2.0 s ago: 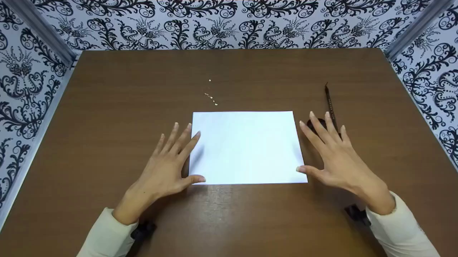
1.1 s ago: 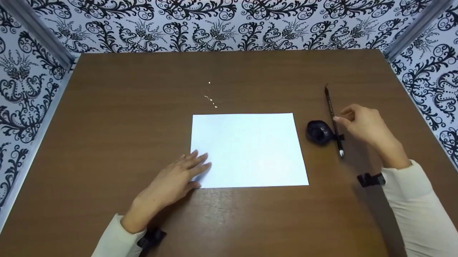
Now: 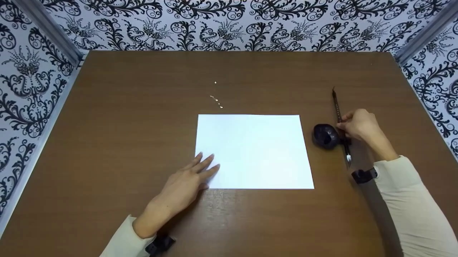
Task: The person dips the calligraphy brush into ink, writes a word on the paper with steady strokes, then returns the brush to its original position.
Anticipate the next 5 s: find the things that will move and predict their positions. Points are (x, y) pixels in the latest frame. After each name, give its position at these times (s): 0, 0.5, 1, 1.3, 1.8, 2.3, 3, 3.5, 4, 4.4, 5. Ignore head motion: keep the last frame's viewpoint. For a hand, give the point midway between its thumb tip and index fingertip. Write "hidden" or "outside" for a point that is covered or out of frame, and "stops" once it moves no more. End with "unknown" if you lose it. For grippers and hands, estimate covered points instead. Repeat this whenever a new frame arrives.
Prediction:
dark calligraphy brush: (341, 124) (355, 105) (366, 91) (360, 95) (356, 98) (364, 97) (349, 97) (355, 88) (297, 72) (264, 78) (245, 86)
right hand: (340, 125) (356, 103) (359, 101) (354, 107) (350, 109) (358, 105) (345, 107) (342, 97) (288, 82) (257, 88) (240, 95)

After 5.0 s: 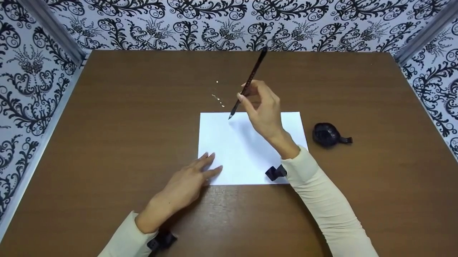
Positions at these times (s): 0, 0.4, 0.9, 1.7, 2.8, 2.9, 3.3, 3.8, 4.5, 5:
dark calligraphy brush: (248, 84) (247, 84) (247, 86) (243, 88) (238, 95) (238, 96) (249, 86) (247, 88) stops
right hand: (242, 93) (242, 92) (242, 94) (238, 97) (234, 105) (234, 106) (242, 96) stops

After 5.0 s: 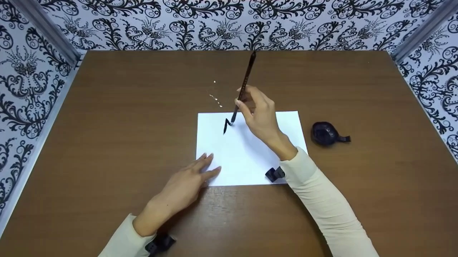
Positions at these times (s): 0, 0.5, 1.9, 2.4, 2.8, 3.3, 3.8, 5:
dark calligraphy brush: (243, 89) (243, 90) (243, 91) (243, 91) (244, 89) (245, 88) (246, 88) (265, 87)
right hand: (238, 98) (238, 99) (240, 100) (240, 99) (241, 97) (241, 96) (242, 96) (257, 95)

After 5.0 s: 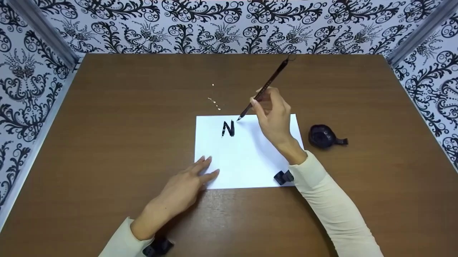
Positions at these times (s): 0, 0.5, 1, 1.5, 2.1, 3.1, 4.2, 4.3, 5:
dark calligraphy brush: (263, 90) (261, 91) (260, 92) (257, 92) (256, 93) (255, 95) (258, 90) (259, 90) (266, 85)

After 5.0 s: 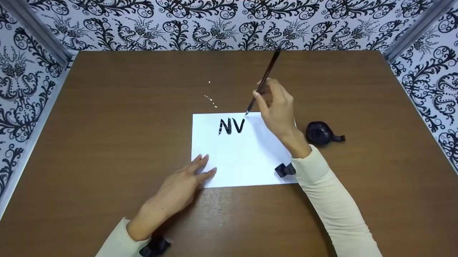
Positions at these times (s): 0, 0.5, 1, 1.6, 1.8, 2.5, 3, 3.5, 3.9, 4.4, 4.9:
dark calligraphy brush: (263, 82) (275, 84) (272, 85) (270, 86) (269, 87) (265, 88) (264, 89) (263, 91) (261, 92) (273, 85) (280, 82)
right hand: (258, 90) (268, 92) (265, 94) (264, 94) (264, 96) (261, 97) (260, 98) (259, 100) (258, 103) (267, 95) (273, 90)

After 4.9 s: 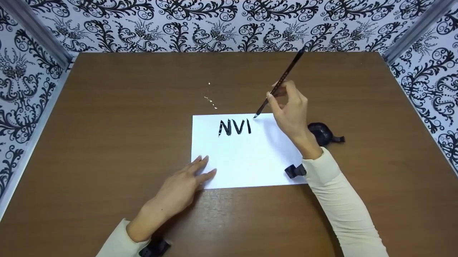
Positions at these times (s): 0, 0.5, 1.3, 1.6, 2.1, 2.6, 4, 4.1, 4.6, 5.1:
dark calligraphy brush: (279, 84) (275, 86) (271, 88) (270, 88) (268, 90) (278, 83) (276, 85) (276, 85) (274, 87) (270, 89)
right hand: (272, 92) (270, 94) (267, 97) (266, 99) (265, 101) (272, 92) (272, 93) (272, 93) (270, 95) (268, 98)

